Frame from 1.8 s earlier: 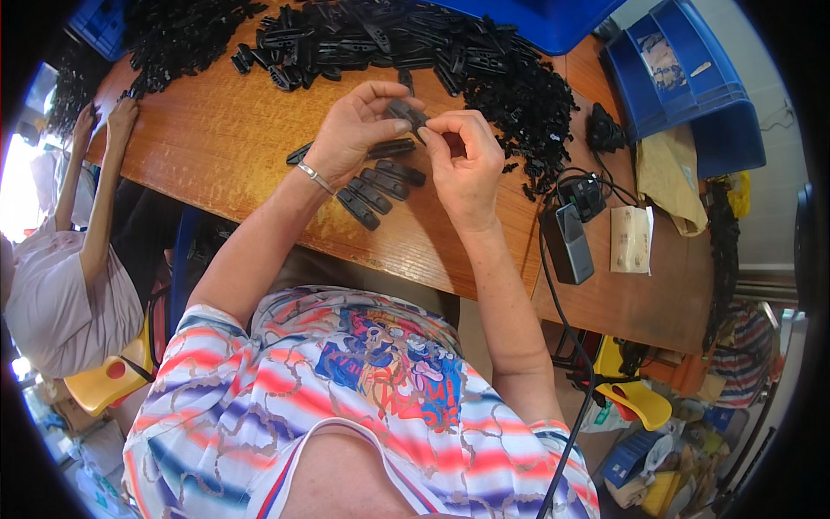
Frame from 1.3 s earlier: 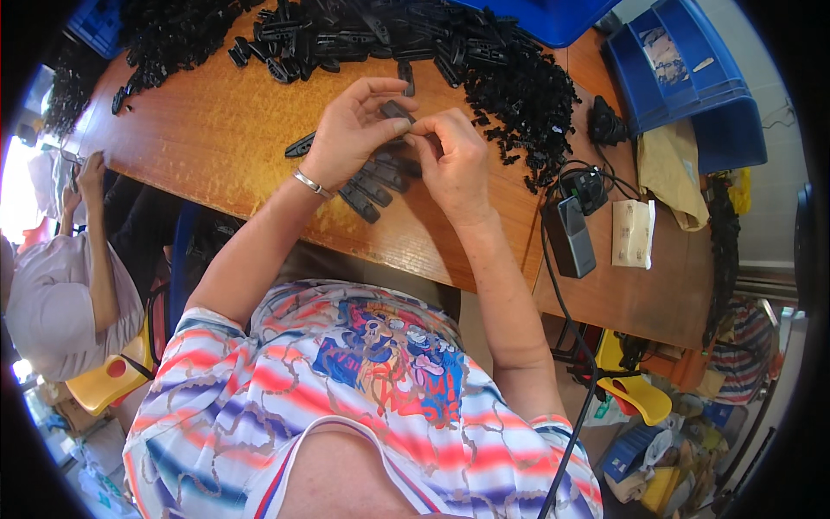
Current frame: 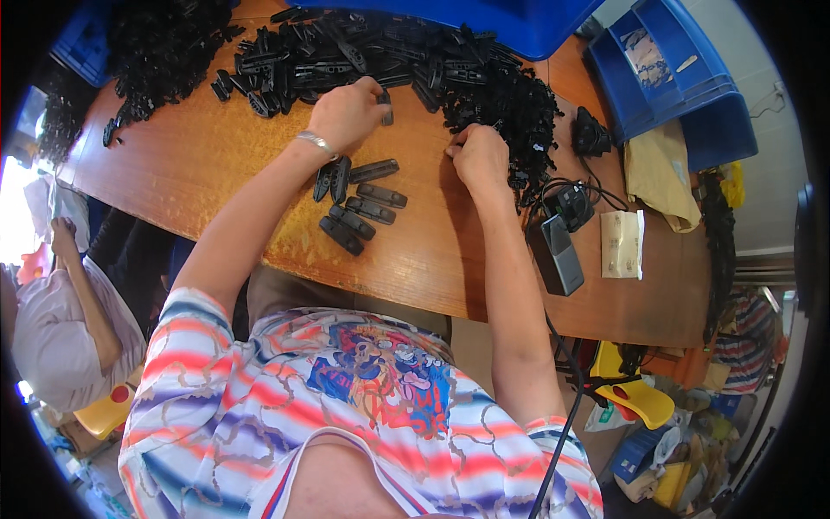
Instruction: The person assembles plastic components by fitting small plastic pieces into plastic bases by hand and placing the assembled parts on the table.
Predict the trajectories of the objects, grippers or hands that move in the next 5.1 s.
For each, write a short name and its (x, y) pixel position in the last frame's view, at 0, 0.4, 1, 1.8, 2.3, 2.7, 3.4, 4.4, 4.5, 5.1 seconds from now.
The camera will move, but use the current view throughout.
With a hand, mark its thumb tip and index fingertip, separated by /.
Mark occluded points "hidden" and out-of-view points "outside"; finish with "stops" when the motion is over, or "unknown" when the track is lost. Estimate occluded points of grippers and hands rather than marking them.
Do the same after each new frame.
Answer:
black plastic base: (385, 106) (387, 109) (385, 120) (384, 149) (391, 174) hidden hidden hidden hidden hidden
bunch of assembled black plastic parts: (359, 204) (359, 204) (359, 204) (359, 204) (358, 202) (333, 194) hidden hidden hidden hidden
bunch of black plastic bases: hidden hidden hidden hidden hidden hidden hidden (295, 105) (311, 120) (290, 129)
small black plastic piece: (453, 147) (436, 153) (404, 129) hidden hidden hidden hidden hidden hidden hidden
left hand: (387, 110)/(375, 95) (385, 117)/(376, 101) (382, 129)/(385, 111) (380, 158)/(387, 139) (363, 253)/(358, 165) (347, 240)/(336, 169) (178, 303)/(169, 295) (281, 98)/(268, 75) (297, 124)/(289, 94) (299, 175)/(291, 163)
right hand: (453, 148)/(463, 142) (444, 156)/(443, 146) (408, 140)/(415, 134) (391, 159)/(401, 143) (387, 191)/(404, 166) (348, 186)/(356, 151) (219, 258)/(209, 235) (420, 180)/(416, 169) (421, 178)/(417, 168) (433, 179)/(435, 171)

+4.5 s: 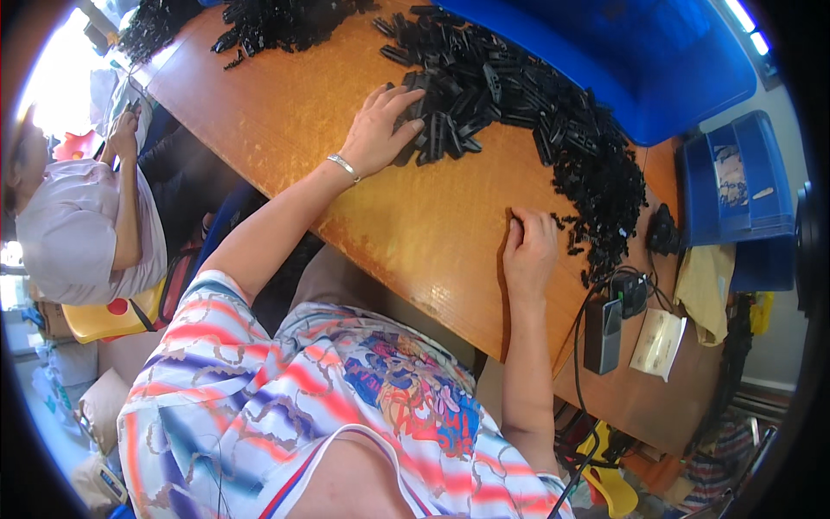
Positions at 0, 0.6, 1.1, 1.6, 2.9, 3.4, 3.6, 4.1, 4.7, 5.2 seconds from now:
black plastic base: hidden (413, 167) (397, 177) (424, 202) (407, 221) (395, 230) (373, 233) hidden hidden hidden
black plastic base: hidden (479, 226) (479, 226) (479, 226) (479, 226) (479, 226) (479, 226) (479, 226) (473, 220) (463, 223)
bunch of black plastic bases: (431, 127) (413, 128) stops
small black plastic piece: (510, 211) (521, 218) (510, 230) (435, 214) hidden hidden hidden hidden hidden hidden
small black plastic piece: hidden hidden hidden hidden hidden hidden hidden (558, 216) (509, 242) (477, 234)
left hand: (417, 125)/(418, 93) (407, 177)/(402, 163) (395, 184)/(396, 167) (413, 201)/(427, 182) (408, 190)/(425, 204) (391, 238)/(402, 216) (364, 238)/(376, 220) (407, 225)/(415, 212) (468, 218)/(472, 207) (451, 215)/(470, 198)
right hand: (517, 224)/(518, 214) (526, 228)/(530, 222) (509, 239)/(517, 233) (436, 224)/(448, 223) (422, 237)/(424, 234) (401, 246)/(417, 235) (372, 250)/(392, 237) (557, 221)/(564, 218) (499, 245)/(509, 242) (476, 246)/(489, 248)

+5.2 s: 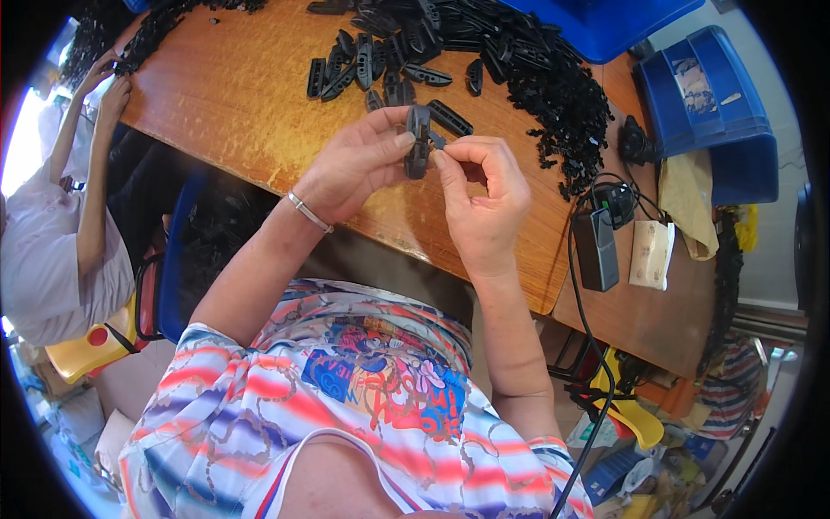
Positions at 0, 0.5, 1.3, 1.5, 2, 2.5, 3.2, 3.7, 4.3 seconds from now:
black plastic base: (375, 103) (375, 103) (375, 103) (375, 103) (389, 124) (401, 126) (403, 135) (404, 139) (219, 197)
small black plastic piece: hidden hidden (540, 150) (523, 144) (418, 144) (419, 136) (410, 151) hidden hidden
left hand: (402, 133)/(420, 115) (419, 155)/(425, 119) (273, 149)/(278, 138) (350, 122)/(363, 101) (384, 133)/(382, 131) (389, 126)/(406, 113) (400, 150)/(408, 118) (407, 158)/(410, 128) (219, 208)/(223, 196)
right hand: (437, 158)/(451, 156) (421, 167)/(433, 163) (536, 152)/(548, 154) (524, 149)/(530, 146) (421, 160)/(434, 155) (421, 154)/(432, 149) (407, 164)/(419, 160) (404, 168)/(418, 164) (511, 158)/(518, 151)

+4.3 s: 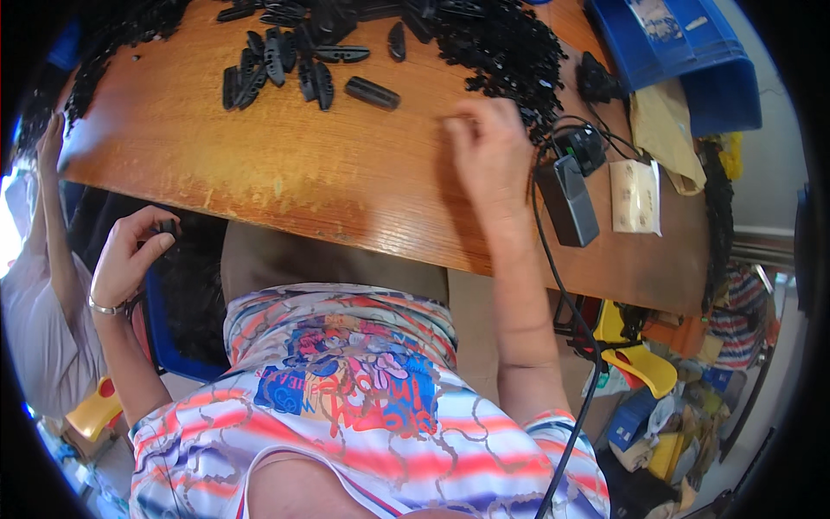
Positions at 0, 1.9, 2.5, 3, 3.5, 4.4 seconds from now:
black plastic base: (307, 80) (330, 151) (331, 177) (327, 135) (322, 140) (197, 223)
small black plastic piece: hidden hidden (338, 166) (343, 133) (325, 150) hidden
left hand: (170, 238)/(173, 225) (333, 163)/(343, 142) (320, 167)/(348, 154) (309, 144)/(331, 114) (315, 154)/(323, 117) (183, 249)/(190, 222)
right hand: (455, 121)/(461, 113) (354, 167)/(355, 152) (346, 175)/(344, 157) (348, 153)/(355, 140) (332, 162)/(338, 155) (472, 130)/(510, 109)

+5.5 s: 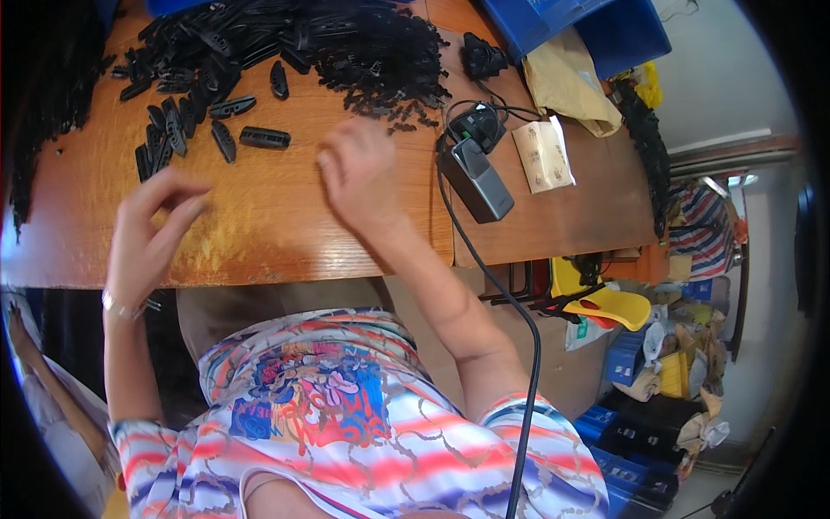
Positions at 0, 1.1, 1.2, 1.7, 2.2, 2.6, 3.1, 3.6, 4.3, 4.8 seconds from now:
black plastic base: (265, 138) (265, 138) (265, 138) (265, 138) (265, 138) (264, 136) (282, 137) (272, 155) (270, 157) (264, 186)
small black plastic piece: hidden hidden hidden hidden hidden (335, 145) (321, 157) (288, 159) (276, 161) hidden
bunch of small black plastic pieces: (405, 117) (427, 115) (428, 117) (361, 128) (332, 114) stops
left hand: (196, 209)/(198, 197) (428, 133)/(429, 122) (427, 135)/(428, 127) (378, 104)/(384, 100) (278, 116)/(286, 103) (254, 154)/(254, 131) (275, 152)/(264, 144) (265, 161)/(271, 145) (251, 152)/(276, 143) (259, 158)/(276, 168)
right hand: (327, 153)/(340, 130) (277, 188)/(267, 168) (278, 188)/(268, 169) (279, 199)/(271, 175) (317, 173)/(313, 166) (337, 149)/(338, 140) (329, 165)/(327, 153) (291, 176)/(292, 154) (290, 174)/(288, 164) (287, 184)/(280, 182)

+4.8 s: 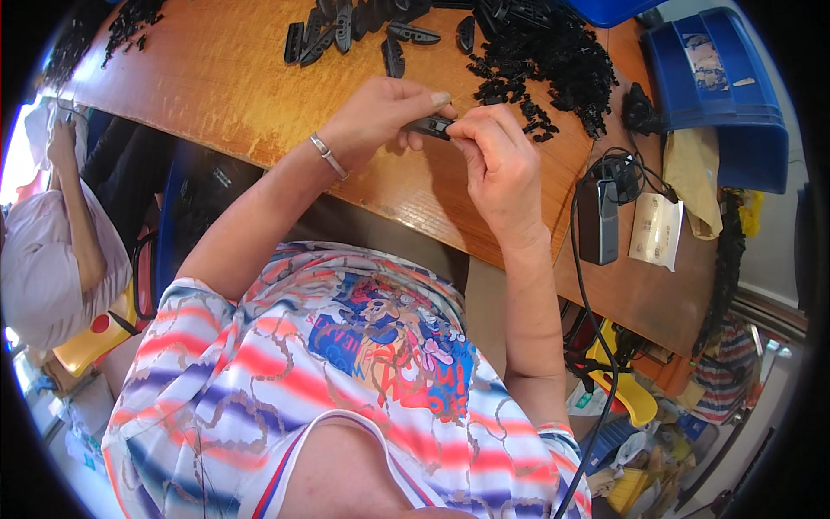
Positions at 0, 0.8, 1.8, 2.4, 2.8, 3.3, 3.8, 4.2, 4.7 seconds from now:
black plastic base: (393, 57) (393, 57) (426, 85) (418, 73) (420, 93) (417, 113) (345, 143) hidden hidden
small black plastic piece: hidden hidden (436, 99) (437, 82) (433, 96) hidden hidden hidden hidden
small black plastic piece: hidden hidden hidden hidden hidden hidden hidden (489, 114) (453, 132)
left hand: (439, 98)/(445, 116) (231, 173)/(236, 150) (414, 86)/(424, 68) (407, 74)/(431, 66) (408, 70)/(431, 78) (414, 104)/(423, 105) (331, 153)/(347, 127) (270, 110)/(277, 102) (414, 45)/(417, 33)
right hand: (461, 137)/(460, 132) (406, 142)/(413, 131) (440, 110)/(450, 103) (430, 103)/(444, 89) (443, 109)/(444, 99) (435, 122)/(438, 116) (363, 163)/(379, 142) (491, 119)/(496, 111) (464, 142)/(463, 131)

